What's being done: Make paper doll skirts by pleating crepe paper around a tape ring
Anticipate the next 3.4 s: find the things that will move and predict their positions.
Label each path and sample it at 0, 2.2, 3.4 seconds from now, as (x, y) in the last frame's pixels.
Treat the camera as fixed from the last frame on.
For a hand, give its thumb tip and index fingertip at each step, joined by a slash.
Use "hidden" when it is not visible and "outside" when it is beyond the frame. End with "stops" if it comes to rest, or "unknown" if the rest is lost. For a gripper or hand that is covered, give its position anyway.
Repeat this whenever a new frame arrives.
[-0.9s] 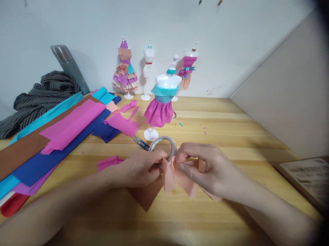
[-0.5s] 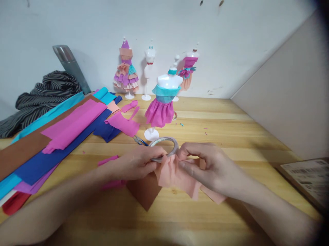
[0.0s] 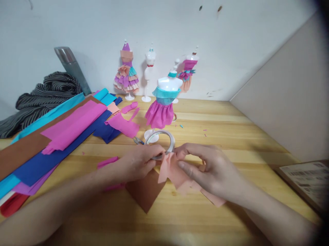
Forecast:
peach crepe paper strip: (184, 178) (205, 167) (202, 181)
mini mannequin with teal top and magenta skirt: (162, 105) (162, 105) (201, 108)
right hand: (181, 160)/(180, 165) (174, 168)/(172, 168) (170, 111)/(173, 112)

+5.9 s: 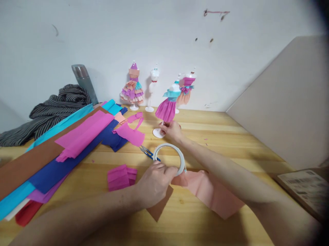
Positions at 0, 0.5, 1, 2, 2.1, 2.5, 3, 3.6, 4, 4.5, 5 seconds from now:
white tape roll: (169, 160) (166, 152) (171, 162) (170, 153) (170, 152) (169, 149) (178, 143) (179, 139) (178, 139) (176, 140) (174, 142)
peach crepe paper strip: (208, 190) (207, 187) (205, 191) (192, 178) (193, 179) (204, 175) (205, 173) (203, 168) (202, 166) (199, 167) (195, 166)
left hand: (167, 176)/(176, 176) (166, 167)/(171, 172) (167, 172)/(172, 176) unknown
right hand: (158, 125)/(159, 125) (177, 130)/(176, 137) (185, 170)/(190, 177) (182, 162)/(185, 167) (181, 160)/(186, 168) (193, 149)/(187, 152) (191, 145)/(184, 149) (193, 146)/(186, 147) (191, 145)/(184, 147) (188, 145)/(181, 146) (184, 148)/(179, 148)

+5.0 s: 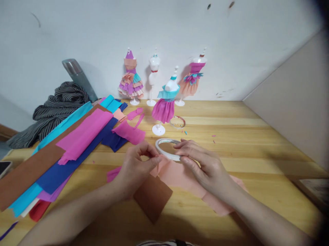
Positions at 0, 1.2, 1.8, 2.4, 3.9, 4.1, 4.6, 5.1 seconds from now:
white tape roll: (171, 150) (176, 146) (175, 152) (174, 157) (158, 143) (158, 144) (158, 147) (160, 152)
peach crepe paper strip: (193, 180) (205, 184) (205, 188) (204, 188) (192, 183) (192, 188) (193, 180) (194, 189)
left hand: (161, 157)/(156, 160) (161, 162)/(158, 169) (161, 163)/(159, 169) (168, 171)/(166, 159) (163, 156)/(161, 163) (163, 157)/(161, 164) (163, 158)/(159, 165) (166, 160)/(160, 168)
right hand: (182, 158)/(175, 157) (195, 160)/(184, 160) (196, 165)/(183, 165) (193, 166)/(182, 168) (185, 169)/(195, 178) (186, 174)/(192, 178) (185, 159)/(183, 158) (176, 164)/(179, 172)

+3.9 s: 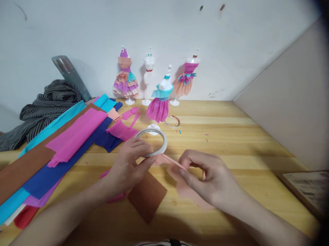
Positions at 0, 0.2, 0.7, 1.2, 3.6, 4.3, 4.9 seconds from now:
white tape roll: (152, 143) (152, 143) (152, 147) (154, 152) hidden (154, 150) (153, 151)
peach crepe paper strip: (185, 181) (185, 186) (186, 178) (186, 187) (189, 185) (191, 187) (193, 191)
right hand: (178, 167)/(188, 176) (179, 173)/(184, 176) (178, 157)/(176, 157) (169, 163)/(172, 171) (166, 164)/(181, 160) (170, 157)/(179, 166) (168, 160)/(171, 167)

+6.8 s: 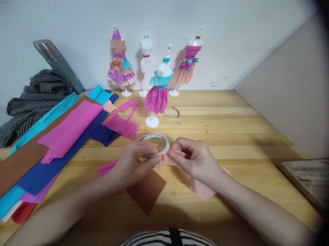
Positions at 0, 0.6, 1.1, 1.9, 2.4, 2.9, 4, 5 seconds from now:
white tape roll: (155, 146) (153, 145) (151, 144) (155, 145) (155, 148) (161, 149) (162, 150) hidden
peach crepe paper strip: (194, 182) (190, 180) (186, 185) (190, 181) (193, 182) (186, 175) (185, 175) (183, 181)
right hand: (169, 152)/(176, 159) (167, 152)/(176, 161) (168, 161)/(166, 166) (168, 152)/(174, 159) (168, 155)/(177, 162) (170, 153)/(183, 158) (173, 152)/(173, 146) (163, 167)/(167, 163)

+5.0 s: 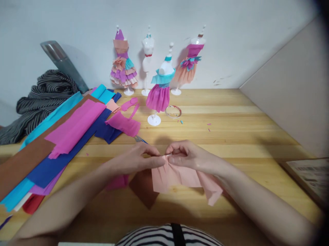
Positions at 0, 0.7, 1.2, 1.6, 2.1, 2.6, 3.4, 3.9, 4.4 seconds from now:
white tape roll: hidden (162, 152) (160, 147) (154, 140) (158, 144) (156, 145) stops
peach crepe paper strip: (184, 176) (185, 182) (171, 166) (176, 158) (182, 166) (190, 183) (187, 179) (187, 180) (184, 176)
right hand: (165, 163)/(169, 160) (169, 167)/(163, 162) (174, 164)/(166, 134) (177, 163)/(172, 139) (175, 158)/(181, 168) (174, 158)/(179, 169) (172, 156)/(175, 161) (172, 158)/(174, 163) (172, 159)/(182, 168)

